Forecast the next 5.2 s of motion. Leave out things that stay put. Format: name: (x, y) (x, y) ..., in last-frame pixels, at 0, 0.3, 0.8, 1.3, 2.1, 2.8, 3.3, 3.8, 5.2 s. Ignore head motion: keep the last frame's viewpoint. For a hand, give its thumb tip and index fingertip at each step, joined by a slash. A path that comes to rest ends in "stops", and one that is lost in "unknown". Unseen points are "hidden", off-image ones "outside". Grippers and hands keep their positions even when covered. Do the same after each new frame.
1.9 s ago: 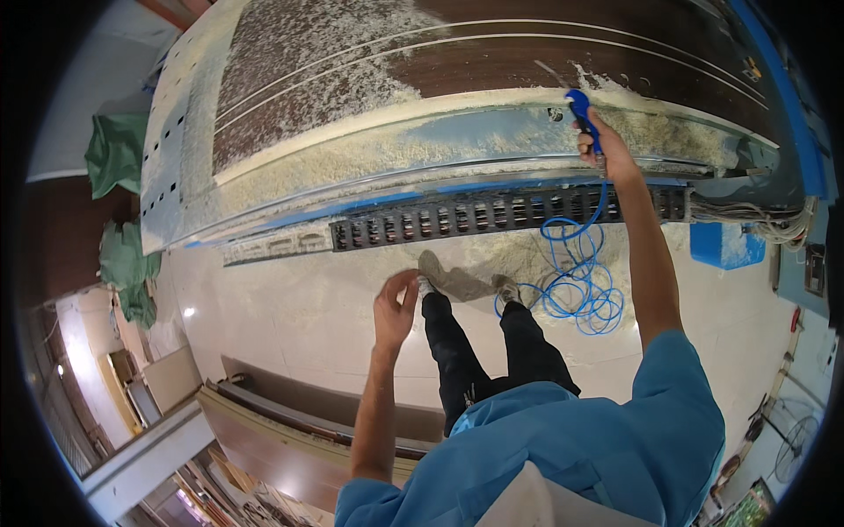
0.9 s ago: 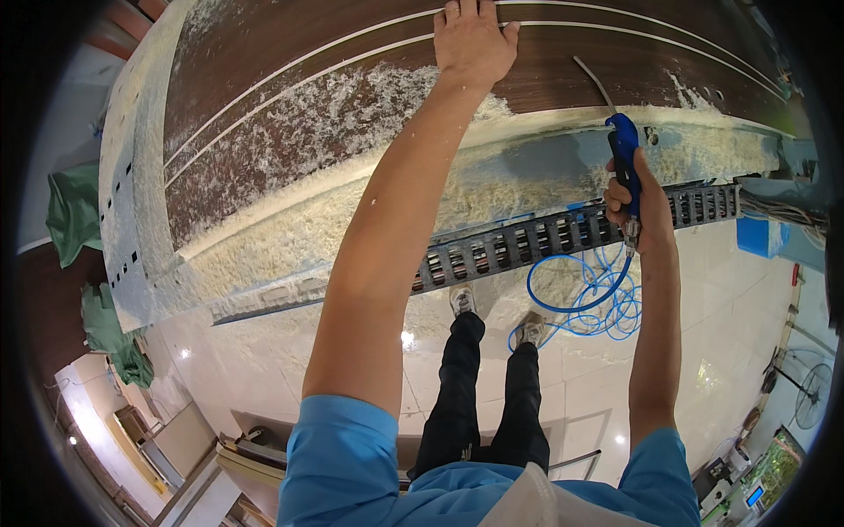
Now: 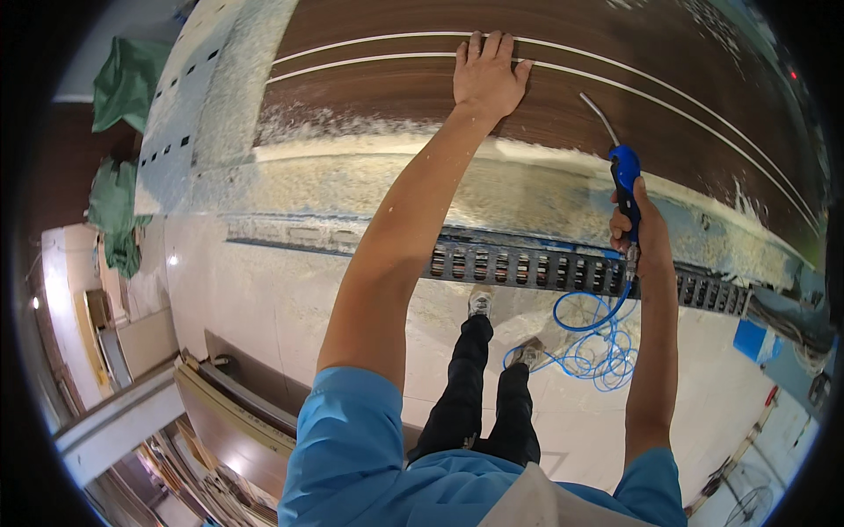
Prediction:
blue air blow gun: (625, 175) (531, 164) (472, 119) (625, 213) (671, 478) (768, 453) (813, 372) (824, 293) (794, 381)
blue air hose: (593, 336) (551, 340) (512, 345) (601, 376) (636, 497) (714, 486) (743, 440) (772, 411) (787, 414)
left hand: (529, 62)/(508, 35) (399, 60)/(377, 41) (325, 65)/(303, 53) (302, 157)/(278, 137) (569, 476)/(583, 455) (707, 492)/(707, 481) (736, 426)/(729, 422) (766, 405)/(760, 404) (789, 391)/(787, 393)
right hand: (645, 175)/(616, 199) (550, 159)/(537, 199) (487, 110)/(475, 149) (633, 224)/(624, 247) (673, 481)/(655, 478) (769, 455)/(760, 454) (814, 371)/(808, 373) (823, 294)/(817, 300) (803, 379)/(798, 374)

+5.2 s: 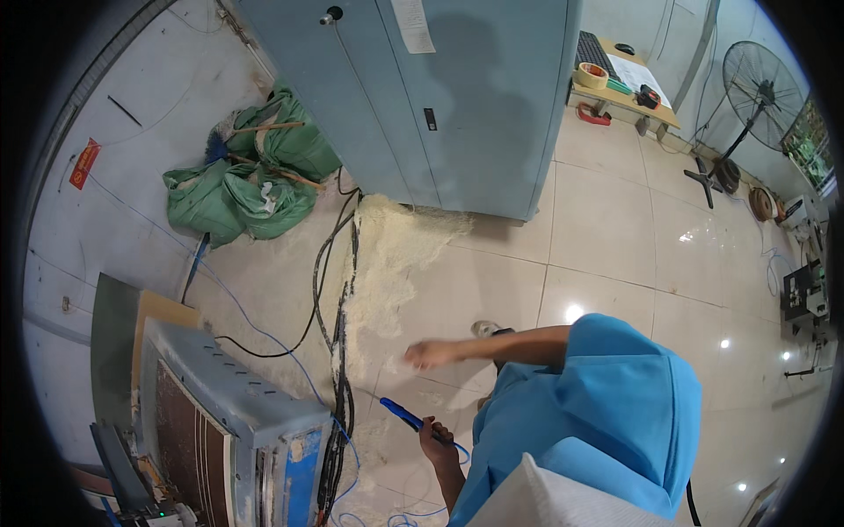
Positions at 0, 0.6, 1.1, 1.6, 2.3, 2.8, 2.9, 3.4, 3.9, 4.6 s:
blue air blow gun: (400, 412) (410, 288) (393, 306) (385, 285) (380, 304) (399, 329) (399, 333) (301, 361) (244, 440) (306, 427)
thin metal strip: hidden hidden hidden outside outside outside (383, 12) (282, 187) (263, 398) (218, 413)
blue air hose: (402, 516) hidden hidden hidden hidden (376, 513) (374, 510) (325, 502) (270, 507) (274, 501)
left hand: (425, 420)/(431, 421) (431, 305)/(436, 313) (415, 296)/(423, 303) (412, 272)/(418, 279) (408, 283)/(415, 289) (423, 333)/(431, 340) (421, 336)/(429, 341) (325, 355)/(337, 347) (257, 409)/(261, 418) (305, 417)/(314, 414)
right hand: (402, 361)/(407, 362) outside outside outside outside outside unknown

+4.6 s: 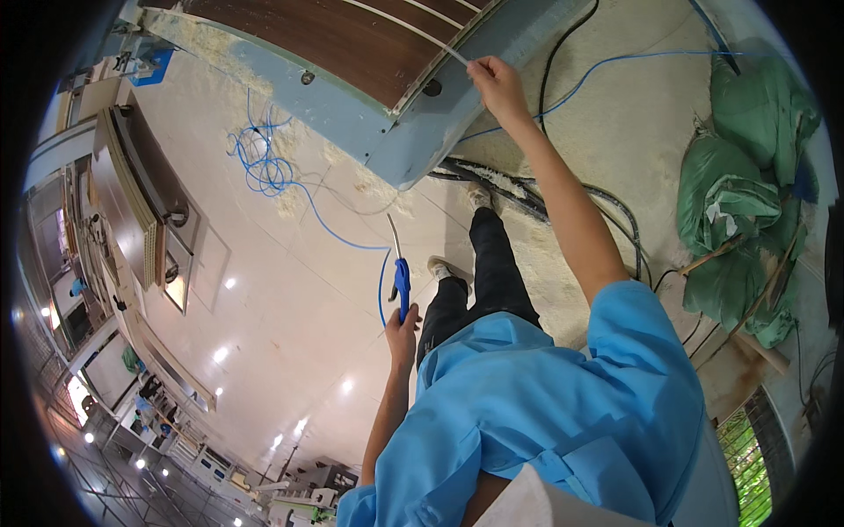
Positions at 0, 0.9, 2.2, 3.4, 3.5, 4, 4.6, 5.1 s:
blue air blow gun: (401, 281) (440, 268) (452, 265) (442, 275) (442, 275) (449, 267) stops
thin metal strip: (456, 55) (449, 56) (434, 37) (478, 38) (479, 38) (463, 26) (454, 17) (465, 23)
blue air hose: (268, 165) (275, 146) (260, 165) stops
left hand: (415, 305)/(417, 313) (443, 292)/(438, 309) (456, 290)/(456, 300) (449, 296)/(451, 308) (449, 295)/(451, 307) (454, 287)/(456, 300) stops
right hand: (471, 64)/(470, 73) (463, 62)/(464, 71) (447, 44)/(456, 56) (495, 45)/(492, 56) (496, 46)/(493, 57) (478, 31)/(479, 45) (466, 23)/(483, 38) (481, 30)/(484, 42)

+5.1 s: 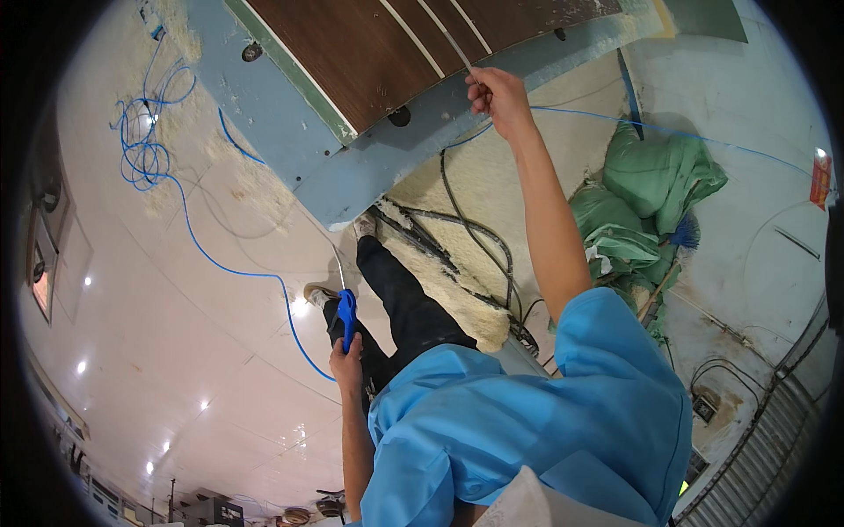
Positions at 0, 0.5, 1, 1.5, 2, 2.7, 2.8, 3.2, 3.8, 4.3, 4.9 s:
thin metal strip: (460, 54) (455, 49) (477, 59) (492, 66) (483, 56) (479, 48) (478, 45) (478, 39) (486, 42) (491, 33) (453, 90)
blue air hose: (146, 154) (149, 153) (149, 151) (154, 142) (155, 141) (157, 140) (156, 142) (152, 148) (150, 153) (149, 151) (160, 141)
right hand: (475, 68)/(469, 81) (467, 63)/(465, 75) (493, 79)/(488, 90) (505, 83)/(506, 94) (492, 68)/(494, 82) (495, 44)/(487, 59) (492, 43)/(488, 61) (487, 47)/(500, 65) (491, 47)/(501, 63) (512, 51)/(506, 63) (467, 110)/(469, 99)

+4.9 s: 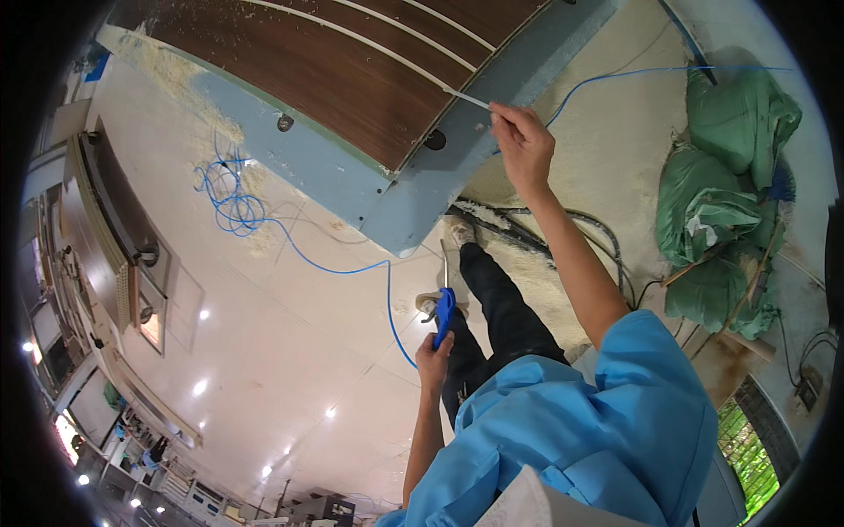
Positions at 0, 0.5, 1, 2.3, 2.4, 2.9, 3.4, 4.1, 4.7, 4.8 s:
blue air blow gun: (444, 310) (442, 323) (444, 321) (454, 313) (457, 314) (471, 318) (433, 184) (439, 171) (449, 173) (450, 167)
thin metal strip: (473, 100) (470, 108) (465, 102) (428, 74) (424, 74) (421, 76) (428, 82) (438, 91) (443, 96) (436, 92)
blue air hose: (239, 207) (243, 205) (239, 203) (241, 209) (241, 208) (248, 200) (265, 177) (268, 158) stops
left hand: (450, 333)/(449, 343) (446, 345)/(445, 358) (450, 344)/(447, 356) (455, 338)/(448, 348) (457, 339)/(450, 348) (461, 336)/(449, 339) (387, 152)/(386, 91) (394, 128)/(411, 78) (402, 131)/(419, 79) (398, 127)/(412, 74)
right hand: (495, 116)/(492, 104) (489, 124)/(486, 127) (481, 113)/(482, 119) (438, 83)/(463, 105) (434, 84)/(463, 107) (429, 82)/(456, 107) (438, 87)/(455, 114) (455, 102)/(457, 116) (461, 107)/(467, 122) (453, 102)/(459, 116)

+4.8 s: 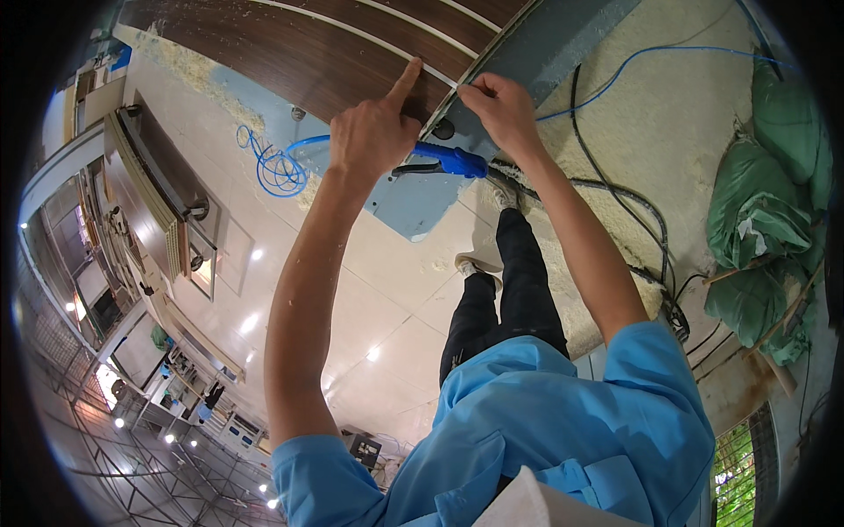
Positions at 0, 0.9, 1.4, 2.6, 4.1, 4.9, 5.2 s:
blue air blow gun: (456, 161) (507, 164) (499, 134) (487, 127) (528, 108) (530, 140) (539, 315)
thin metal strip: (443, 78) (503, 78) (473, 56) (463, 42) (491, 26) (479, 9) (485, 5)
blue air hose: (278, 167) (285, 169) (280, 164) (259, 177) (270, 162) (257, 182) (256, 191)
left hand: (400, 121)/(413, 62) (462, 120)/(478, 65) (442, 97)/(445, 44) (433, 95)/(444, 38) (467, 66)/(472, 19) (476, 94)/(489, 46) (505, 272)/(518, 233)
right hand: (460, 90)/(471, 102) (521, 88)/(520, 99) (490, 66)/(495, 82) (472, 47)/(481, 67) (501, 29)/(508, 51) (493, 16)/(510, 28) (497, 15)/(512, 22)

